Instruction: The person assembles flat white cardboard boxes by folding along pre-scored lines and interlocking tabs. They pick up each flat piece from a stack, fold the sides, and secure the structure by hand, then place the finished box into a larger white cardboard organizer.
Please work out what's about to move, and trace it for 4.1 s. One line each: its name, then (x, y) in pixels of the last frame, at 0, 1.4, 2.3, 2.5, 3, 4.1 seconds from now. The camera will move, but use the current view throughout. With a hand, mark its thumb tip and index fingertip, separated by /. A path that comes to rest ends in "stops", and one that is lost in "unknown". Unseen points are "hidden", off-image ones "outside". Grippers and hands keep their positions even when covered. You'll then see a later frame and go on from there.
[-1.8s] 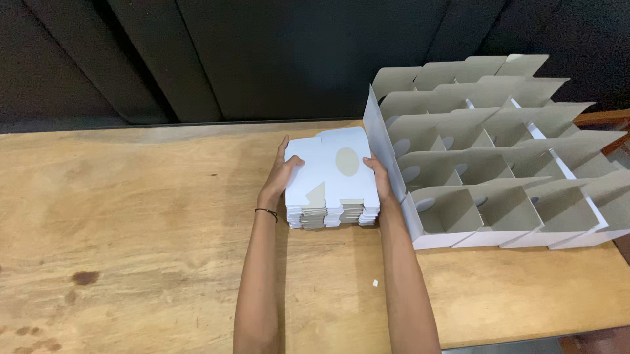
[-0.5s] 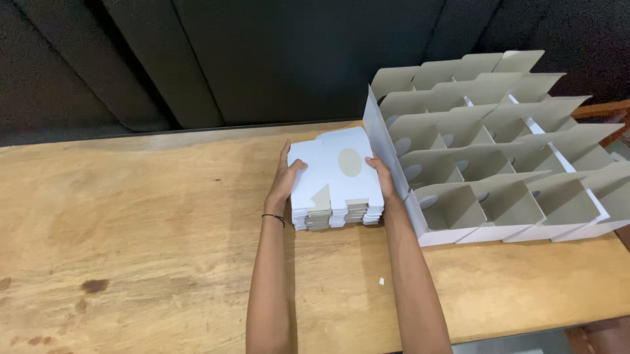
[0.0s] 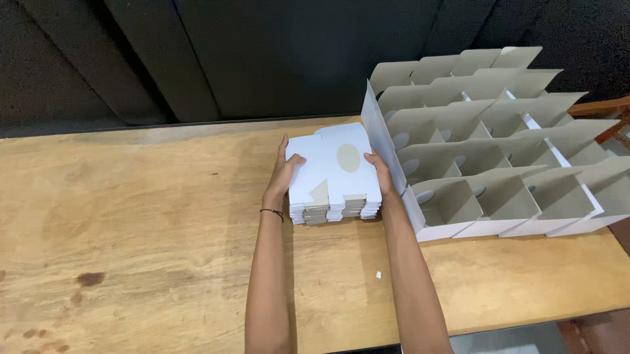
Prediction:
right hand: (359, 154)/(356, 137) (362, 155)/(358, 140) (363, 118)/(356, 109) (370, 98)/(362, 96) (371, 87)/(367, 90) (381, 92)/(378, 95)

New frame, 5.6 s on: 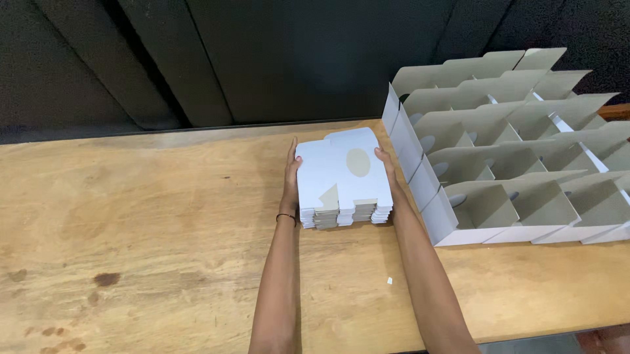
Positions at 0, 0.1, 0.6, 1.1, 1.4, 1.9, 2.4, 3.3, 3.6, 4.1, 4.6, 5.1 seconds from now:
stack of flat white box blanks: (344, 184) (344, 183) (335, 170) (325, 177) (323, 178) (299, 175) (253, 183) (255, 146) (253, 168) (230, 181) (213, 189) (211, 206)
white cardboard box with oval window: (343, 169) (343, 169) (342, 166) (343, 170) (344, 168) (330, 171) (306, 173) (304, 169) (304, 172) (296, 173) (289, 174) (318, 162)
left hand: (301, 158)/(296, 137) (300, 160)/(296, 140) (300, 159)/(292, 137) (301, 157)/(292, 134) (300, 158)/(292, 136) (290, 158)/(284, 134) (261, 161)/(256, 138) (259, 155)/(255, 134) (260, 160)/(255, 138) (252, 159)/(248, 137) (246, 161)/(242, 139) (237, 152)/(234, 132)
right hand: (372, 145)/(363, 134) (373, 145)/(364, 134) (372, 149)/(364, 140) (374, 147)/(363, 142) (377, 149)/(363, 144) (364, 147)/(356, 138) (340, 146)/(332, 140) (337, 149)/(334, 136) (338, 151)/(332, 139) (330, 148)/(324, 139) (317, 155)/(332, 147) (342, 152)/(350, 166)

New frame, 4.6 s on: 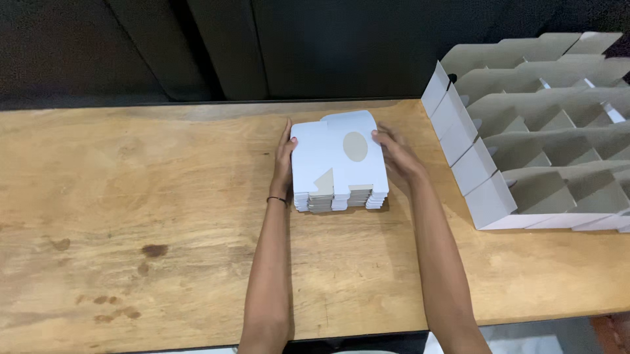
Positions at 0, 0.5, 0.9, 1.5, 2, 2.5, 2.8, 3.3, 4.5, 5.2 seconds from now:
stack of flat white box blanks: (340, 168) (360, 187) stops
white cardboard box with oval window: (338, 154) (367, 143) (368, 109) (355, 84) (367, 144) (384, 119) (378, 121) (380, 128) (377, 89) (355, 109)
left hand: (298, 139)/(291, 115) (290, 129)/(286, 108) (314, 120)/(325, 114) (338, 140)/(338, 124) (345, 204)/(344, 89) (334, 117)/(344, 130) (319, 115)/(322, 137) (309, 107)/(319, 138) (332, 124)/(313, 97) (341, 101)/(354, 108)
right hand: (371, 137)/(379, 128) (396, 135)/(398, 149) (407, 106)/(403, 109) (343, 139)/(369, 107) (373, 192)/(366, 137) (387, 122)/(410, 118) (436, 94)/(419, 108) (448, 91)/(431, 110) (437, 118)/(407, 98) (369, 168)/(372, 114)

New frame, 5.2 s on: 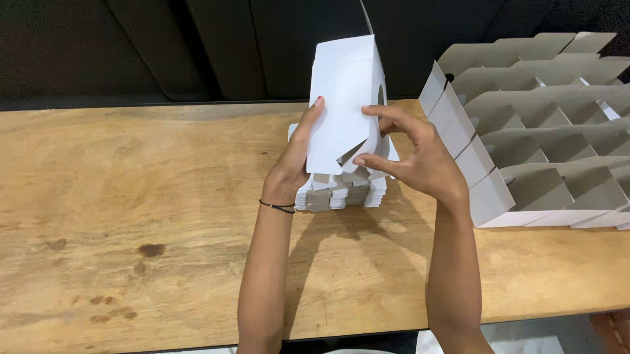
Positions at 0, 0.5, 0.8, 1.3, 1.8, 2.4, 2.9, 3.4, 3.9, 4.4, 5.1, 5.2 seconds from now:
white cardboard box with oval window: (346, 106) (380, 88) (383, 79) (357, 95) (325, 109) (365, 99) (361, 108) (362, 121) (357, 120) (371, 107) (368, 97) (367, 91)
left hand: (331, 98)/(346, 106) (358, 148)/(330, 82) (349, 130)/(332, 76) (341, 120)/(307, 80) (313, 130)/(285, 89) (353, 123)/(360, 109) (355, 123)/(356, 132) (343, 123)/(351, 130) (332, 123)/(331, 136) (343, 128)/(340, 138) (348, 130)/(346, 138) (347, 131)/(343, 136)
right hand: (362, 165)/(363, 110) (408, 115)/(426, 89) (426, 98)/(446, 90) (382, 114)/(401, 100) (339, 147)/(344, 140) (378, 113)/(374, 108) (361, 124)/(357, 123) (374, 124)/(369, 121) (385, 128)/(378, 123) (387, 126)/(387, 127) (388, 125)/(387, 108) (404, 119)/(438, 103)

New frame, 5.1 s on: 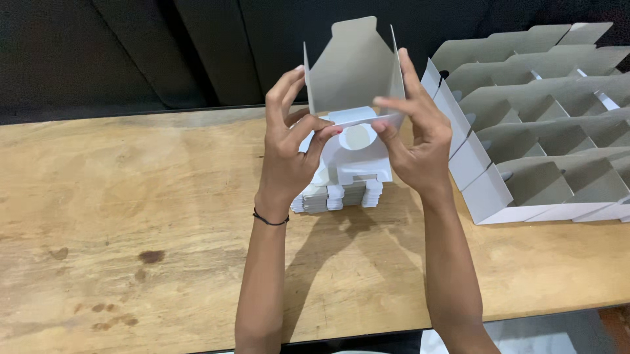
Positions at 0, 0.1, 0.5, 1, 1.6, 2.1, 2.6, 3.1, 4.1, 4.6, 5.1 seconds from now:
white cardboard box with oval window: (353, 96) (353, 90) (387, 98) (366, 110) (356, 113) (344, 102) (378, 100) (355, 151) (361, 143) (348, 132) (347, 139)
left hand: (335, 130)/(334, 138) (334, 131)/(332, 136) (371, 147)/(340, 96) (332, 122)/(319, 77) (346, 154)/(345, 107) (336, 128)/(329, 117) (357, 152)/(366, 111) (346, 141)/(350, 126) (335, 142)/(343, 138) (336, 135)/(343, 130) (337, 134)/(338, 133)
right hand: (374, 123)/(373, 106) (391, 116)/(424, 99) (419, 106)/(438, 61) (432, 119)/(424, 62) (369, 128)/(380, 89) (368, 115)/(381, 77) (406, 102)/(408, 79) (350, 136)/(337, 120) (358, 140)/(348, 134) (350, 132)/(345, 123) (360, 133)/(356, 125)

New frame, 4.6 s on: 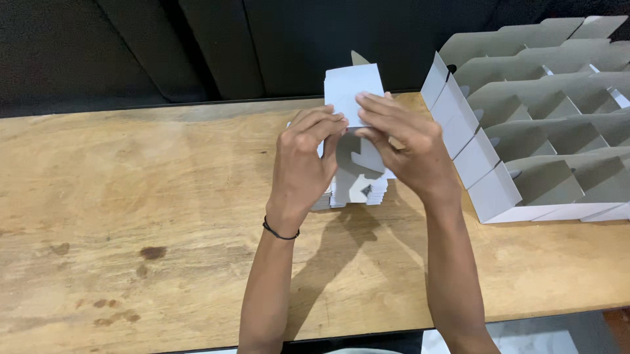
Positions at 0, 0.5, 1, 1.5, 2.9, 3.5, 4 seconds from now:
white cardboard box with oval window: (354, 130) (354, 137) (355, 133) (347, 133) (355, 150) (396, 114) (384, 111)
left hand: (342, 133)/(350, 127) (343, 132)/(345, 131) (347, 132)/(349, 129) (339, 130)/(341, 126) (344, 141)/(363, 112) (399, 206)/(368, 89) (377, 166)/(368, 98)
right hand: (357, 130)/(352, 121) (367, 131)/(363, 123) (380, 130)/(371, 126) (381, 125)/(366, 120) (350, 141)/(353, 107) (401, 105)/(425, 94) (397, 119)/(412, 91)

